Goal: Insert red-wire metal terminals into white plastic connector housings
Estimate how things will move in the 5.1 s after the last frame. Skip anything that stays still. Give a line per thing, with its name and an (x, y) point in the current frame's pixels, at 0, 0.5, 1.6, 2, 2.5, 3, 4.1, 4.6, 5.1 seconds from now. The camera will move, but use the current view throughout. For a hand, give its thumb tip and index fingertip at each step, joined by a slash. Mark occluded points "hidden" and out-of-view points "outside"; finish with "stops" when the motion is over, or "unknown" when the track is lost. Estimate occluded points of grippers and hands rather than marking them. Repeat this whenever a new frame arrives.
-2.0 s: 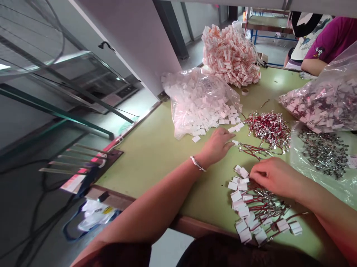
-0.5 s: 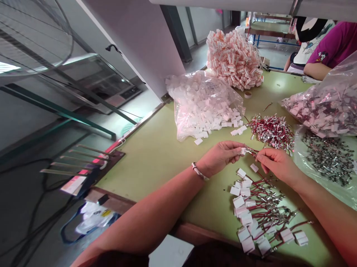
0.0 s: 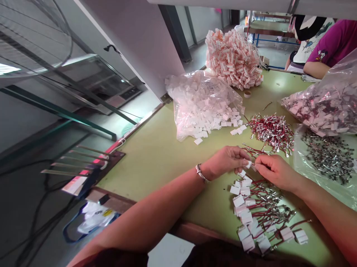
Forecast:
white plastic connector housing: (249, 164) (245, 173) (241, 154) (241, 153) (243, 156) (249, 168) hidden hidden hidden
white plastic connector housing: hidden hidden (233, 132) (233, 132) (233, 132) (233, 132) (234, 138) (246, 150) (246, 151)
red wire with metal terminals: (254, 164) (251, 170) (254, 152) (251, 157) (252, 157) (253, 167) hidden hidden hidden
left hand: (252, 164)/(250, 162) (247, 172)/(246, 165) (241, 150)/(239, 153) (242, 148)/(240, 151) (244, 152)/(244, 152) (253, 166)/(252, 166) (236, 140)/(237, 136) (246, 154)/(249, 149) (247, 152)/(250, 150)
right hand: (255, 166)/(259, 174) (253, 173)/(259, 181) (262, 154)/(262, 156) (256, 160)/(255, 165) (258, 160)/(257, 168) (254, 168)/(257, 174) (262, 152)/(260, 153) (258, 155)/(258, 157) (260, 155)/(258, 157)

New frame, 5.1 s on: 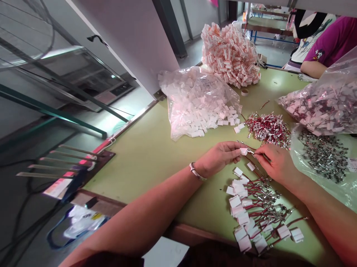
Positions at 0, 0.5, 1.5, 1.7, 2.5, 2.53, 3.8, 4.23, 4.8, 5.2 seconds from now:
white plastic connector housing: (244, 151) (247, 160) hidden hidden hidden hidden hidden hidden hidden hidden
white plastic connector housing: hidden hidden hidden hidden (237, 136) (238, 138) (244, 200) (215, 209) stops
white plastic connector housing: hidden hidden hidden hidden (241, 126) (241, 126) (241, 126) (242, 125) (245, 146) (245, 146)
red wire with metal terminals: hidden hidden (263, 149) (261, 142) (256, 143) (256, 143) hidden (225, 201) stops
red wire with metal terminals: hidden hidden hidden hidden hidden hidden hidden (245, 151) (254, 149) (254, 150)
left hand: (245, 152)/(248, 150) (249, 161)/(252, 158) (228, 131)/(231, 132) (236, 128)/(233, 131) (238, 135)/(243, 133) (239, 136)/(244, 133) (241, 202)/(249, 195) (244, 127)/(241, 126) (247, 152)/(243, 144) (246, 152)/(242, 143)
right hand: (258, 155)/(256, 157) (254, 161)/(254, 165) (267, 151)/(267, 157) (266, 142)/(264, 143) (261, 147)/(258, 149) (261, 146)/(258, 149) (248, 157)/(250, 160) (253, 157)/(253, 160) (257, 151)/(258, 155) (258, 151)/(259, 160)

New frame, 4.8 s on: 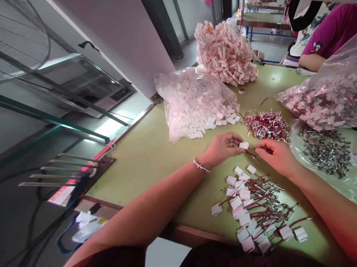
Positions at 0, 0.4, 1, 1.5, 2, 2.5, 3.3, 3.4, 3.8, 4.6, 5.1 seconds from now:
white plastic connector housing: hidden hidden hidden hidden hidden hidden hidden hidden (226, 130) (241, 149) (238, 142)
red wire with metal terminals: (253, 148) (253, 149) (252, 154) (249, 152) (249, 155) (251, 156) hidden hidden hidden hidden hidden
red wire with metal terminals: hidden hidden hidden hidden hidden hidden (243, 148) (243, 149) (255, 143) (249, 151) (248, 151)
left hand: (246, 152)/(242, 144) (245, 151)/(241, 143) (244, 152)/(240, 143) (241, 146)/(238, 141) (244, 150)/(246, 145) (247, 155)/(247, 151) (220, 125)/(224, 122) (220, 126)/(224, 123) (227, 133)/(229, 129) (242, 150)/(246, 144) (238, 141)/(237, 139)
right hand: (257, 151)/(257, 154) (257, 150)/(259, 159) (255, 154)/(257, 162) (253, 155)/(255, 162) (252, 156)/(253, 166) (251, 159)/(255, 167) (248, 154)/(250, 158) (249, 153)/(250, 152) (258, 148)/(258, 150) (253, 154)/(254, 163) (252, 157)/(254, 165)

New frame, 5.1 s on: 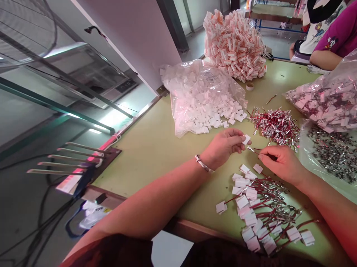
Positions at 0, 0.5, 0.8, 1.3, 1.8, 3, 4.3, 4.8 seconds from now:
white plastic connector housing: (246, 139) (248, 143) (248, 145) (253, 154) hidden hidden hidden hidden
white plastic connector housing: hidden hidden (226, 124) (226, 124) hidden (252, 143) hidden hidden
left hand: (246, 138)/(245, 137) (249, 142)/(252, 140) (251, 142)/(252, 139) (260, 155)/(260, 157) (224, 126)/(229, 128) (251, 144)/(257, 140) (260, 161)/(262, 158) (261, 146)/(259, 149)
right hand: (260, 156)/(261, 164) (261, 156)/(261, 164) (263, 153)/(263, 160) (260, 158)/(262, 167) (262, 150)/(260, 152) (267, 148)/(264, 152) (278, 140)/(284, 141) (284, 133)/(286, 137)

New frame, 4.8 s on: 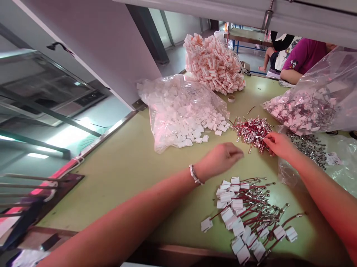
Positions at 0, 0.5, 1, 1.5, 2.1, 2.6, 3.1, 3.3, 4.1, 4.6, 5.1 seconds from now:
red wire with metal terminals: hidden hidden hidden hidden hidden (256, 138) (262, 148) (262, 149) (252, 166) (254, 173) (254, 173)
left hand: (244, 153)/(243, 156) (270, 144)/(256, 120) (246, 130)/(257, 120) (252, 134)/(258, 136) (262, 134)/(263, 137) (254, 137)/(257, 140) (262, 150)/(260, 158) (262, 151)/(258, 159) (258, 139)/(257, 141) (254, 137)/(256, 141) (251, 124)/(252, 125)
right hand: (264, 139)/(266, 143) (287, 132)/(286, 139) (286, 142)/(287, 145) (295, 143)/(297, 145) (294, 146)/(290, 144) (293, 145)/(292, 146) (267, 151)/(262, 152) (267, 152)/(261, 153) (265, 163)/(262, 166) (288, 143)/(286, 143) (291, 142)/(289, 143)

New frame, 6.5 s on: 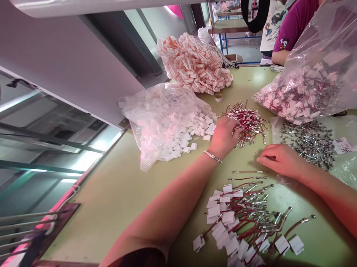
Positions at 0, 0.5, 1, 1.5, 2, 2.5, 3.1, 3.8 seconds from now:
red wire with metal terminals: hidden (232, 125) (237, 129) (244, 133) (248, 141) (256, 146) (254, 156) (258, 155)
left hand: (242, 128)/(241, 129) (239, 124)/(241, 125) (269, 151)/(267, 153) (246, 131)/(242, 137) (247, 141)/(248, 146) (255, 147)/(255, 153) (254, 157)/(250, 161) (257, 141)/(259, 149)
right hand: (259, 156)/(267, 164) (272, 139)/(273, 146) (256, 155)/(256, 163) (284, 135)/(276, 135) (283, 137)/(284, 138) (261, 147)/(259, 149) (265, 141)/(268, 149) (261, 157)/(261, 162)

